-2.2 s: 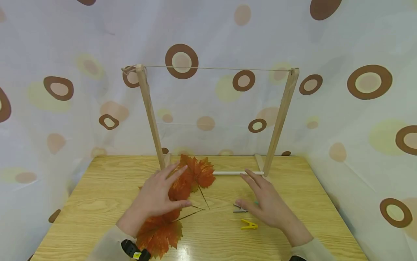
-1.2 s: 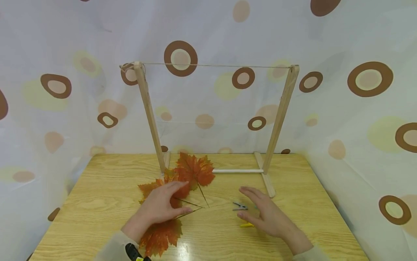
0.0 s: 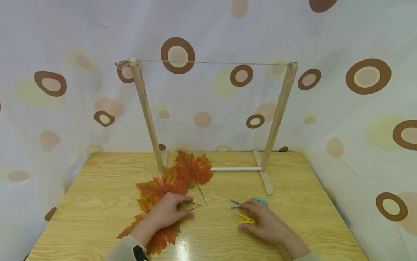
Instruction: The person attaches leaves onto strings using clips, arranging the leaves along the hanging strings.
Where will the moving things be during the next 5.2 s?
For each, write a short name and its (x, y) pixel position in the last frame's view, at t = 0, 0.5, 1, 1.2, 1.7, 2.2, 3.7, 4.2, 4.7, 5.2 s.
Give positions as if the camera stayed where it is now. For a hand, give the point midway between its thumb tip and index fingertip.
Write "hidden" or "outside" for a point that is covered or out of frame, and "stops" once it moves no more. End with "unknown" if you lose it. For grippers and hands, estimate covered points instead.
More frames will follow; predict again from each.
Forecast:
orange maple leaf: (156, 232) (156, 232) (153, 228) (153, 228) (148, 226) (144, 213) (168, 229) (179, 221) (185, 209) (183, 195)
yellow clothespin: (247, 220) (247, 220) (247, 220) (247, 219) (246, 215) (244, 212) (239, 199) (239, 196) (239, 184) (237, 176)
left hand: (200, 203) (201, 202) (201, 203) (200, 203) (198, 198) (195, 197) (197, 187) (198, 179) (201, 169) (202, 164)
right hand: (242, 213) (242, 215) (243, 219) (243, 218) (244, 213) (244, 207) (239, 198) (241, 196) (240, 183) (239, 175)

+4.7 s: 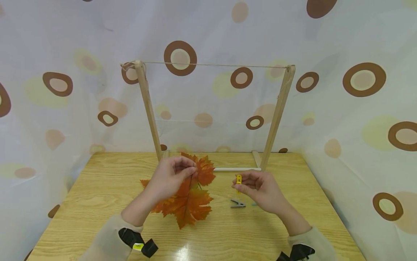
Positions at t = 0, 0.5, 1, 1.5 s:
orange maple leaf: (186, 203) (185, 189) (186, 186) (187, 181)
yellow clothespin: (238, 182) (236, 174) (235, 158) (233, 147)
left hand: (201, 168) (203, 163) (202, 157) (202, 152)
right hand: (240, 182) (238, 174) (236, 158) (234, 147)

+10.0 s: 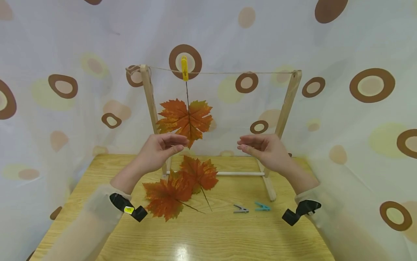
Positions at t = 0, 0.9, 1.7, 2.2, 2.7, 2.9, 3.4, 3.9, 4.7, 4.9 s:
orange maple leaf: (168, 197) (168, 197) (168, 197) (168, 197) (168, 197) (168, 197) (168, 197) (163, 196) (161, 196) (157, 199)
gray clothespin: (241, 210) (241, 210) (241, 210) (241, 210) (241, 210) (241, 210) (241, 210) (242, 208) (241, 200) (241, 198)
left hand: (191, 144) (192, 168) (199, 183) (203, 193) (204, 200) (205, 202) (205, 204) (206, 203) (205, 198) (205, 197)
right hand: (244, 144) (242, 172) (241, 189) (240, 198) (240, 202) (240, 203) (240, 204) (239, 204) (240, 196) (241, 193)

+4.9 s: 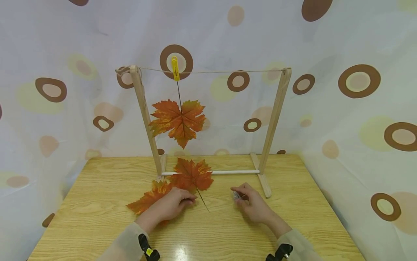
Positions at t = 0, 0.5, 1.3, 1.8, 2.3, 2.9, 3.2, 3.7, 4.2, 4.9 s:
orange maple leaf: (151, 200) (150, 206) (165, 218) (178, 223) (192, 210) (199, 192) (204, 182) (211, 169) (217, 157) (220, 141)
gray clothespin: (236, 196) (234, 195) (237, 187) (241, 179) (246, 166) (248, 155) (248, 147) (250, 132) (252, 112) (245, 86)
left hand: (200, 197) (198, 194) (201, 184) (202, 182) (208, 172) (216, 156) (220, 145) (224, 131) (229, 120) (231, 103)
right hand: (237, 191) (235, 192) (237, 185) (243, 175) (247, 160) (248, 152) (248, 144) (249, 128) (250, 108) (245, 81)

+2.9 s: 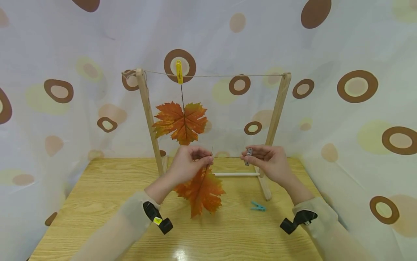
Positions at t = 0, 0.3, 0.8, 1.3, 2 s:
orange maple leaf: (202, 190) (206, 181) (212, 168) (218, 157) (221, 141)
gray clothespin: (248, 157) (249, 148) (251, 134) (252, 114) (246, 89)
left hand: (217, 157) (221, 147) (226, 133) (231, 123) (233, 105)
right hand: (248, 154) (249, 145) (250, 130) (251, 111) (247, 85)

